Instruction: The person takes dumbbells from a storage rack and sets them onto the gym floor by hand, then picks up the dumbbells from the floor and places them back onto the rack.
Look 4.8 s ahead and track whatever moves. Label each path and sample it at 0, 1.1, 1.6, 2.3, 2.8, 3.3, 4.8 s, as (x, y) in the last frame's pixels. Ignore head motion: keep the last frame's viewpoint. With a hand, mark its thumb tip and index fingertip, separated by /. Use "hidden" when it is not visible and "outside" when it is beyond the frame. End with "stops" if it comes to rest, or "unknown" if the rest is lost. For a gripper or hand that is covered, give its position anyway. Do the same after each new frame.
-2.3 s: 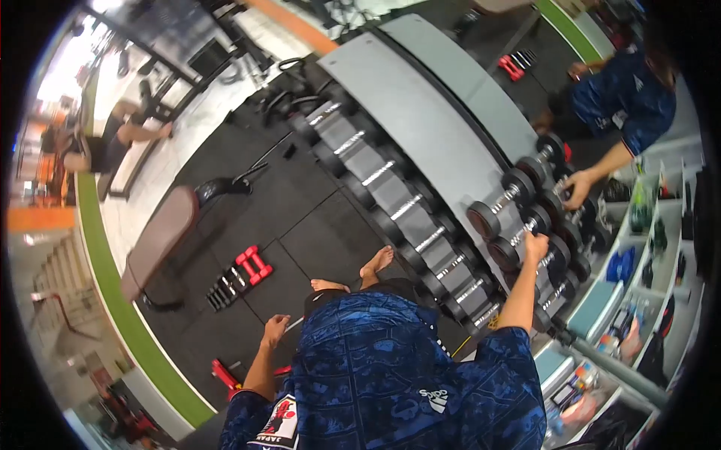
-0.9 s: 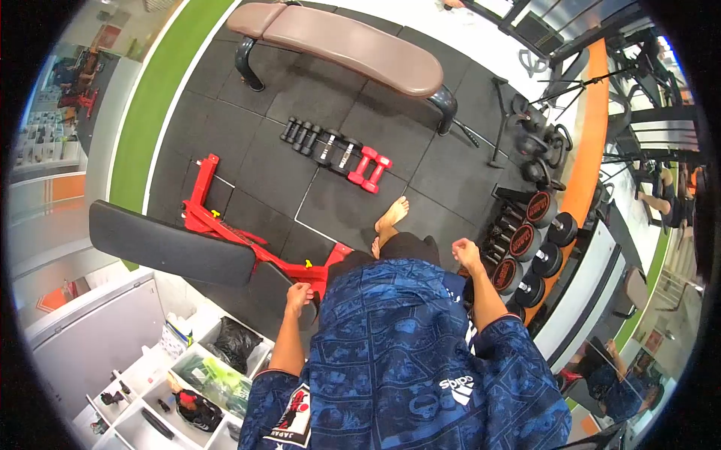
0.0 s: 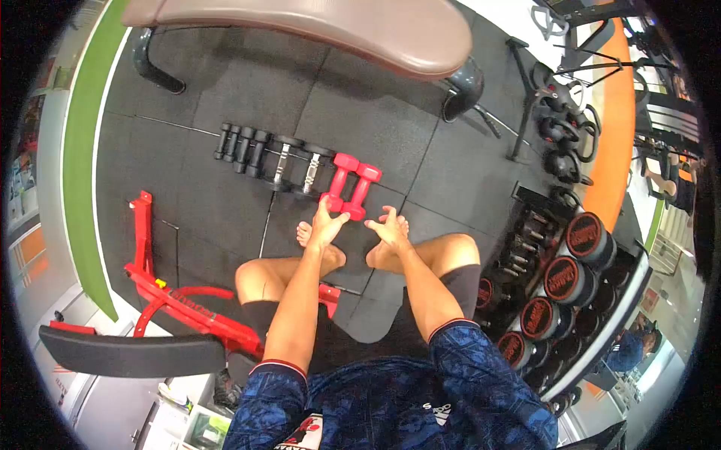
red hex dumbbell: (339, 183) (347, 204) (360, 321) outside (568, 444) (590, 418) (605, 389)
red hex dumbbell: (362, 191) (377, 208) (442, 329) outside outside (551, 440) (558, 388)
left hand: (346, 214)/(327, 195) (355, 209)/(355, 204) (363, 337)/(370, 318) outside/(532, 448) (551, 448)/(565, 437) (578, 423)/(583, 416) (596, 391)/(598, 388)
right hand: (366, 226)/(389, 207) (370, 201)/(373, 204) (436, 332)/(444, 324) outside outside (565, 441)/(564, 441) (571, 390)/(569, 391)

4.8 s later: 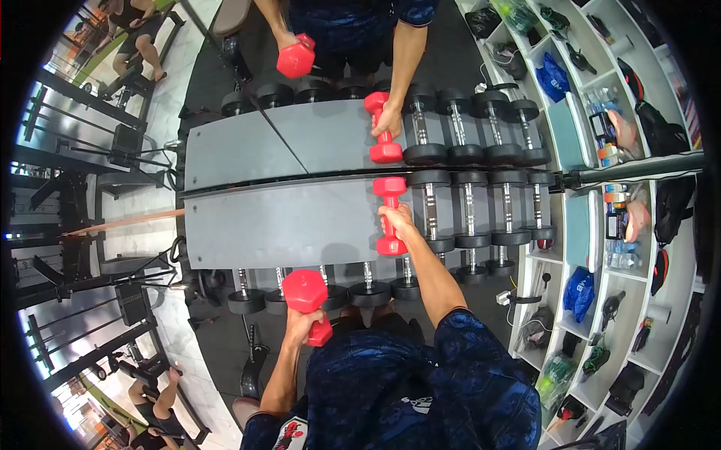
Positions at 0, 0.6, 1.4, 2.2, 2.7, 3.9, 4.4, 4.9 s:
red hex dumbbell: (309, 305) (344, 228) (355, 218) (357, 215) (356, 215) (357, 227) stops
left hand: (322, 314)/(318, 304) (357, 225)/(352, 223) (368, 213)/(365, 211) (367, 211)/(364, 217) (366, 245)/(344, 233) (364, 425)/(366, 419) (386, 448)/(386, 441) outside
right hand: (379, 212)/(383, 213) (381, 210)/(381, 212) (380, 207)/(382, 211) (385, 236)/(401, 216) (453, 344)/(460, 338) (385, 362)/(380, 355) (363, 416)/(357, 411) (340, 443)/(335, 440)

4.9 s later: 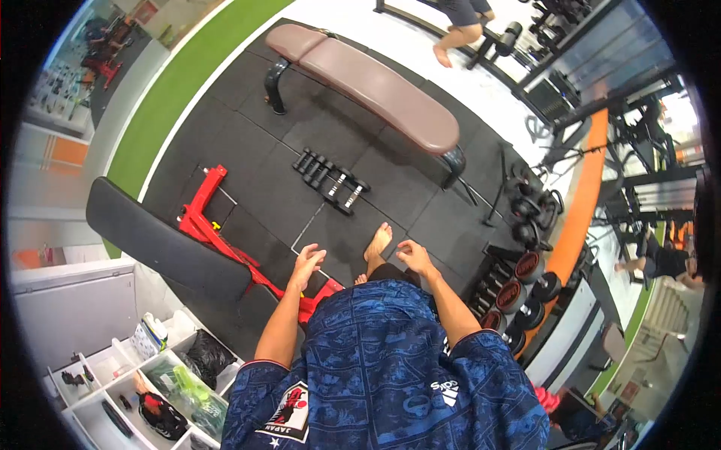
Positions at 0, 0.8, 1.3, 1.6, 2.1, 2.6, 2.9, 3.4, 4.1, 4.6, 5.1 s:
black 2.5 kg dumbbell with chrome handle: (337, 186) (337, 186) (337, 186) (337, 186) (338, 185) (338, 183) (337, 183) (342, 180) (388, 206) (480, 275) (538, 332)
black 2.5 kg dumbbell with chrome handle: (354, 197) (354, 197) (354, 197) (354, 197) (353, 196) (357, 190) (357, 186) (365, 190) (445, 282) (484, 351) (526, 384)
left hand: (323, 251)/(317, 246) (311, 206)/(302, 202) (322, 192)/(316, 187) (338, 185)/(328, 177) (343, 183)/(341, 186) (341, 181)/(339, 184) (341, 183)/(337, 185) (350, 180)/(347, 183) (394, 218)/(387, 219) (476, 286)/(471, 279) (532, 339)/(531, 333)
right hand: (398, 254)/(400, 246) (370, 212)/(372, 210) (353, 201)/(354, 200) (351, 192)/(359, 194) (351, 190)/(351, 194) (353, 184)/(354, 188) (351, 181)/(353, 186) (357, 184)/(360, 189) (439, 267)/(439, 274) (490, 340)/(489, 342) (533, 374)/(529, 379)

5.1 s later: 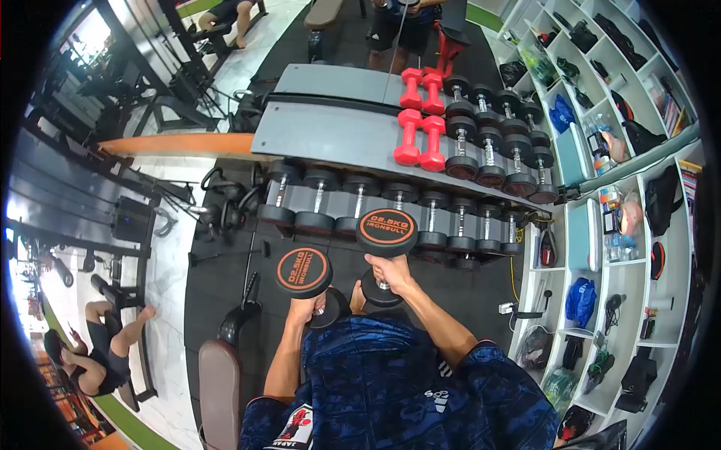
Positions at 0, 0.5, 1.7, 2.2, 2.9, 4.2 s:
black 2.5 kg dumbbell with chrome handle: (313, 289) (298, 210) (305, 148) (346, 122) stops
black 2.5 kg dumbbell with chrome handle: (385, 255) (376, 159) (380, 130) (380, 131) (380, 131) (382, 126)
left hand: (325, 286)/(319, 298) (311, 211)/(301, 220) (315, 149)/(310, 153) (355, 121)/(351, 123) (356, 123)/(354, 125) (334, 225)/(326, 226)
right hand: (367, 258)/(376, 260) (363, 157)/(371, 160) (372, 127)/(376, 127) (372, 126)/(375, 127) (371, 125)/(374, 128) (442, 211)/(439, 210)

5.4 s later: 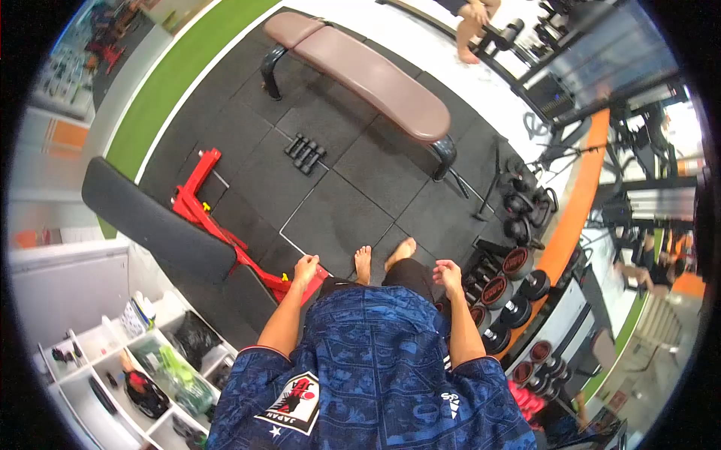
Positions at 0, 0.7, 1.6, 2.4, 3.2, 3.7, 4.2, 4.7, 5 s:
black 2 kg coated dumbbell: (305, 154) (305, 154) (305, 154) (305, 154) (306, 152) (292, 155) (257, 125) (256, 104) (293, 137)
black 2 kg coated dumbbell: (312, 161) (312, 161) (312, 161) (312, 161) (316, 161) (298, 146) (280, 124) (280, 112) (315, 160)
left hand: (316, 257)/(319, 262) (299, 200)/(302, 203) (248, 168)/(248, 170) (299, 158)/(296, 149) (309, 154)/(306, 149) (297, 150)/(297, 152) (263, 125)/(263, 125) (256, 112)/(263, 107) (290, 153)/(296, 147)
right hand: (441, 266)/(437, 263) (400, 169)/(397, 169) (306, 152)/(305, 152) (310, 157)/(317, 163) (314, 156)/(315, 159) (293, 144)/(294, 147) (270, 128)/(273, 124) (262, 114)/(270, 110) (293, 152)/(302, 150)

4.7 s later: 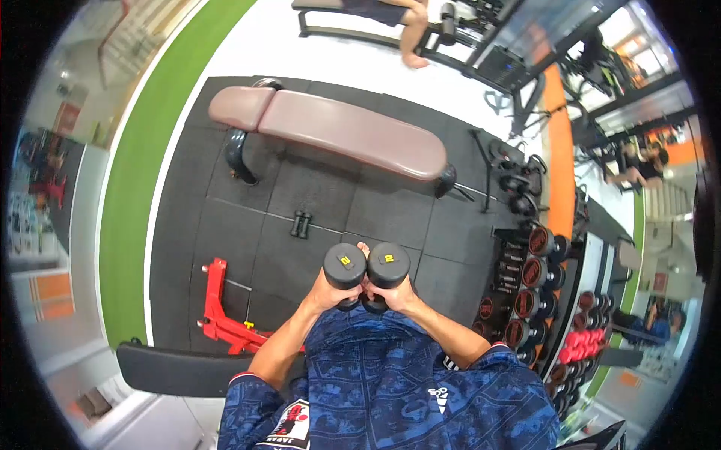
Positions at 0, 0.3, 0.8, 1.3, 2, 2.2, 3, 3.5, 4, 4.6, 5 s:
black 2 kg coated dumbbell: (346, 274) (412, 296) (537, 319) (582, 307) (611, 281) (614, 284) (610, 248) (607, 233) (608, 246) (597, 269) (595, 275)
black 2 kg coated dumbbell: (383, 274) (450, 309) (553, 339) (590, 327) (613, 298) (616, 302) (613, 281) (597, 284) stops
left hand: (361, 288)/(361, 278) (427, 316)/(425, 305) (540, 338)/(541, 333) (584, 321)/(584, 318) (614, 289)/(613, 288) (616, 294)/(615, 293) (612, 256)/(611, 254) (609, 240)/(608, 238) (609, 252)/(609, 251) (599, 273)/(599, 269) (597, 278)/(597, 274)
right hand: (361, 283)/(366, 274) (427, 312)/(431, 305) (541, 337)/(543, 337) (586, 319)/(587, 320) (611, 291)/(611, 290) (613, 296)/(614, 295) (613, 277)/(612, 277) (597, 279)/(596, 281) (598, 280)/(592, 289) stops

